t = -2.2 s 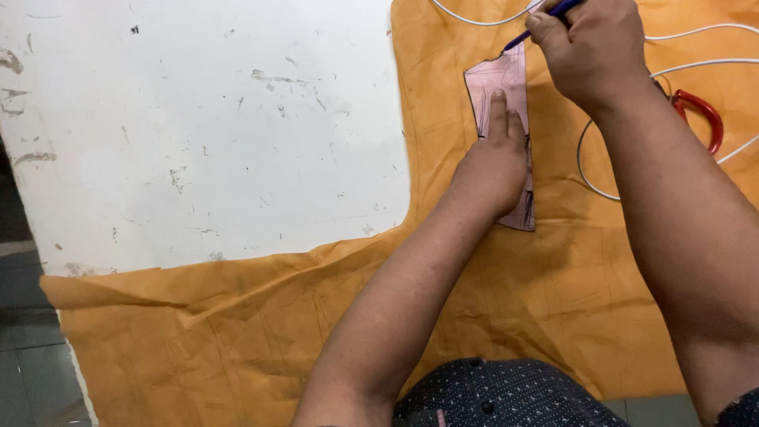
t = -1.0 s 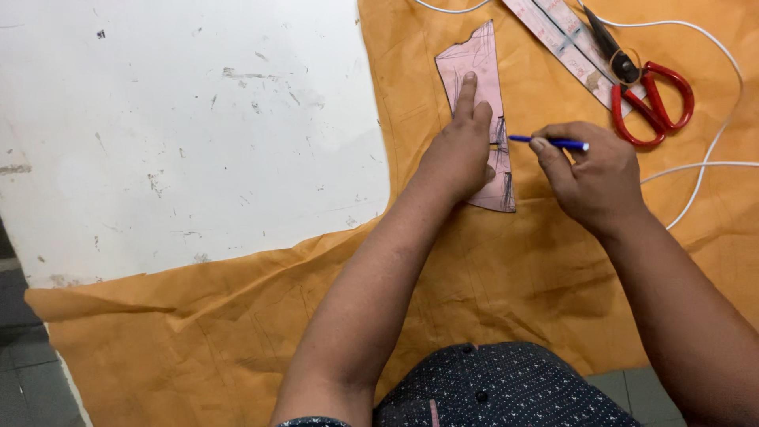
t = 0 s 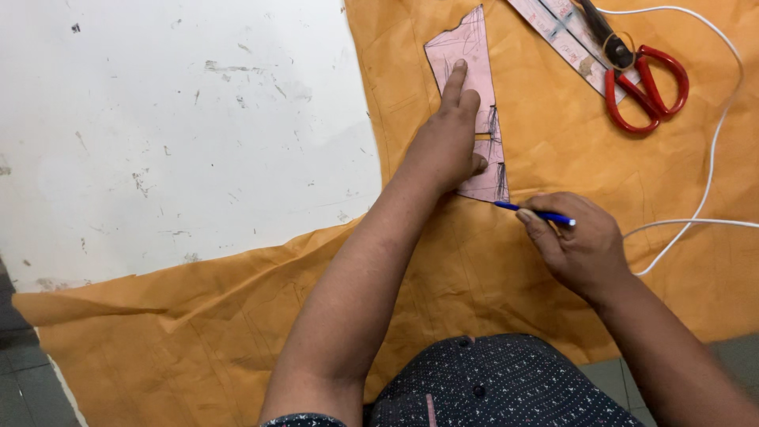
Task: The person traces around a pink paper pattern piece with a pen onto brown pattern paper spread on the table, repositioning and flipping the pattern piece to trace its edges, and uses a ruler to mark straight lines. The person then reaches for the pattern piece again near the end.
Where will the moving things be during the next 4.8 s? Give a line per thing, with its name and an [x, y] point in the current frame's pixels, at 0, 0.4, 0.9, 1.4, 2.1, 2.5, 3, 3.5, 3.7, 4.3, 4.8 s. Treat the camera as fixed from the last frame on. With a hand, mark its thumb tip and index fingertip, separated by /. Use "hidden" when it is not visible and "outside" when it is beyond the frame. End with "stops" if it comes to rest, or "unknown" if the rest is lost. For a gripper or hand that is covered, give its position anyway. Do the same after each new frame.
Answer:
blue pen: [536, 213] [515, 182] [507, 138] [522, 139] [558, 147] [519, 218] [566, 264] [580, 267] [573, 253] [557, 28] outside
pink paper ruler strip: [561, 27] [561, 27] [561, 27] [561, 27] [561, 27] [561, 27] [561, 27] [561, 27] [561, 27] outside outside
red-handled scissors: [630, 65] [630, 65] [630, 65] [630, 65] [630, 65] [630, 65] [630, 65] [630, 65] [630, 65] outside outside
left hand: [479, 165]/[469, 115] [457, 148]/[466, 113] [454, 166]/[466, 101] [458, 167]/[467, 101] [457, 167]/[457, 98] [454, 203]/[444, 160] [445, 259]/[433, 219] [427, 248]/[414, 212] [426, 251]/[410, 215] [424, 263]/[409, 242] [472, 180]/[428, 148]
right hand: [523, 214]/[530, 207] [500, 184]/[505, 178] [496, 141]/[498, 137] [509, 138]/[518, 133] [537, 141]/[529, 145] [510, 229]/[515, 203] [556, 276]/[563, 253] [577, 276]/[571, 258] [571, 265]/[564, 244] [557, 27]/[559, 10] [579, 3]/outside

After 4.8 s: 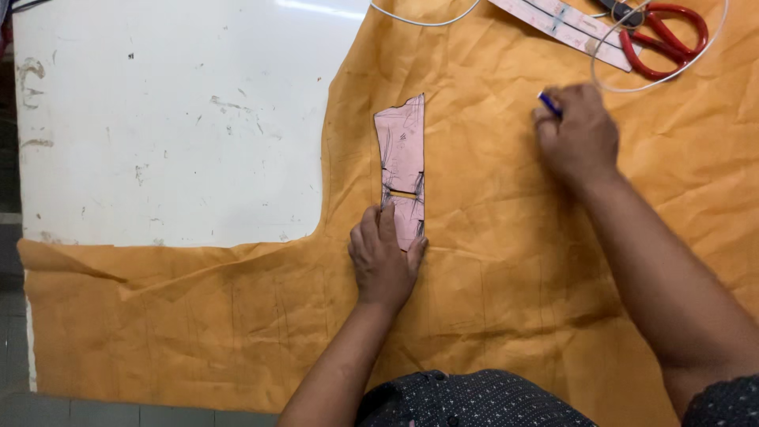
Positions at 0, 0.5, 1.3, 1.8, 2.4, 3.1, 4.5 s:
pink paper pattern piece: [403, 173] [487, 288] [459, 176] [458, 177] [458, 178] [457, 178] [419, 164]
blue pen: [550, 104] [543, 236] [508, 184] [509, 185] [507, 186] [511, 190] [515, 174]
left hand: [423, 240]/[387, 204] [409, 238]/[417, 230] [439, 210]/[441, 168] [441, 209]/[443, 167] [444, 208]/[447, 167] [443, 206]/[447, 165] [485, 232]/[475, 200]
right hand: [538, 114]/[547, 98] [519, 240]/[487, 257] [487, 195]/[491, 183] [488, 194]/[494, 183] [492, 194]/[495, 181] [493, 198]/[495, 181] [494, 174]/[499, 166]

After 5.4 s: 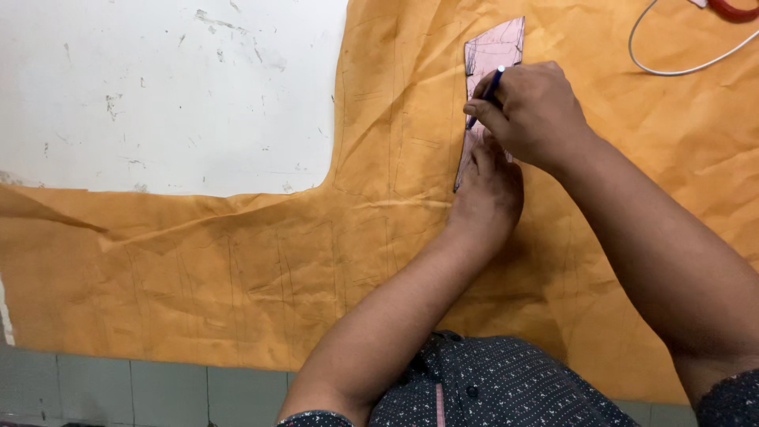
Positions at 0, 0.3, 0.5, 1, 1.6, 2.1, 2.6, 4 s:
blue pen: [487, 94] [484, 98] [491, 59] [488, 20] outside [551, 52] [552, 121] [508, 212]
left hand: [504, 184]/[500, 161] [499, 175]/[507, 147] [502, 169]/[504, 138] [496, 172]/[496, 122] [490, 162]/[496, 118] [492, 159]/[496, 118] [490, 162]/[500, 132] [476, 179]/[501, 132]
right hand: [466, 109]/[481, 106] [465, 109]/[475, 107] [466, 76]/[478, 73] [464, 41]/[477, 37] [544, 5]/[551, 6] [536, 57]/[543, 54] [527, 124]/[537, 117] [486, 214]/[495, 206]

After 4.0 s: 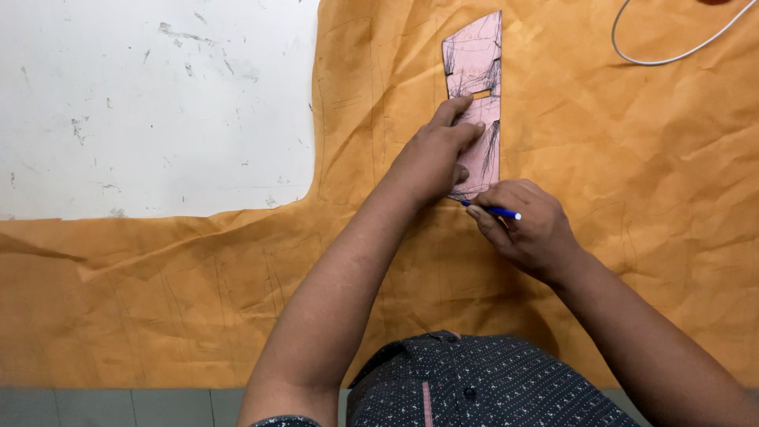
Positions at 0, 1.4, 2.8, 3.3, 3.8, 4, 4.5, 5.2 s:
pink paper pattern piece: [477, 109] [477, 109] [477, 109] [477, 109] [477, 109] [477, 109] [471, 101] [531, 100]
blue pen: [492, 210] [508, 82] [605, 260] [598, 245] [597, 249] [599, 251] [599, 259] [572, 138]
right hand: [471, 213]/[479, 204] [489, 87]/[494, 83] [598, 262]/[606, 249] [596, 249]/[603, 238] [600, 254]/[606, 239] [601, 255]/[609, 240] [598, 263]/[604, 248] [541, 151]/[551, 141]

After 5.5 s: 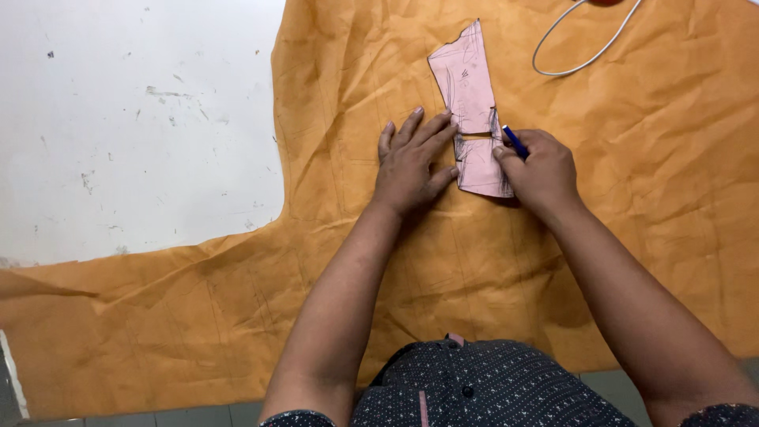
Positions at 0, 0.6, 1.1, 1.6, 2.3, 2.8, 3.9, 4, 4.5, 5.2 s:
blue pen: [516, 142] [515, 152] [515, 154] [514, 157] [514, 156] [470, 144] [475, 97] [474, 92] [459, 52] [504, 8]
left hand: [457, 172]/[455, 123] [452, 171]/[456, 120] [452, 169]/[457, 122] [453, 169]/[460, 126] [454, 168]/[459, 131] [509, 201]/[508, 176] [505, 164]/[492, 139] [506, 162]/[493, 137] [481, 158]/[483, 109] [481, 157]/[480, 111]
right hand: [497, 147]/[507, 138] [501, 156]/[501, 140] [502, 157]/[500, 139] [503, 159]/[502, 142] [504, 163]/[502, 141] [456, 158]/[464, 157] [453, 110]/[461, 107] [456, 105]/[464, 103] [442, 69]/[456, 70] [500, 16]/[506, 24]

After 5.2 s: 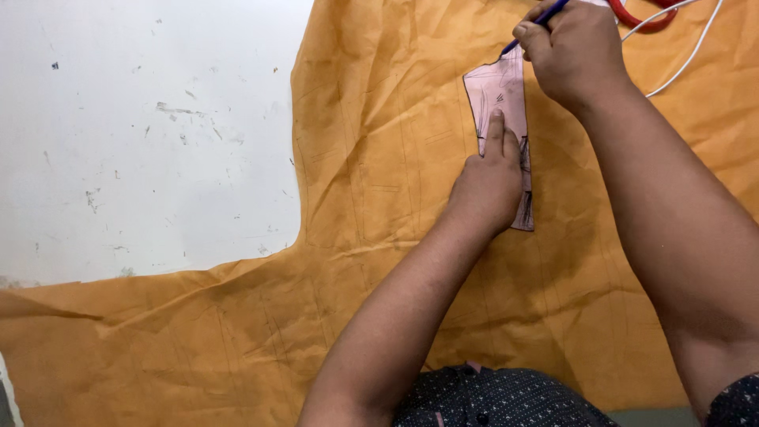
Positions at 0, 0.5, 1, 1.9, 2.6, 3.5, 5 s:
blue pen: [534, 25] [561, 67] [570, 134] [575, 244] [531, 217] [531, 173] [665, 301]
left hand: [502, 178]/[502, 130] [501, 179]/[504, 130] [493, 187]/[503, 130] [497, 207]/[502, 138] [487, 196]/[497, 138] [489, 198]/[497, 137] [459, 268]/[436, 223]
right hand: [529, 33]/[534, 42] [545, 68]/[546, 73] [553, 134]/[554, 133] [557, 241]/[561, 236] [515, 216]/[515, 209] [514, 176]/[516, 166] [666, 310]/[687, 288]

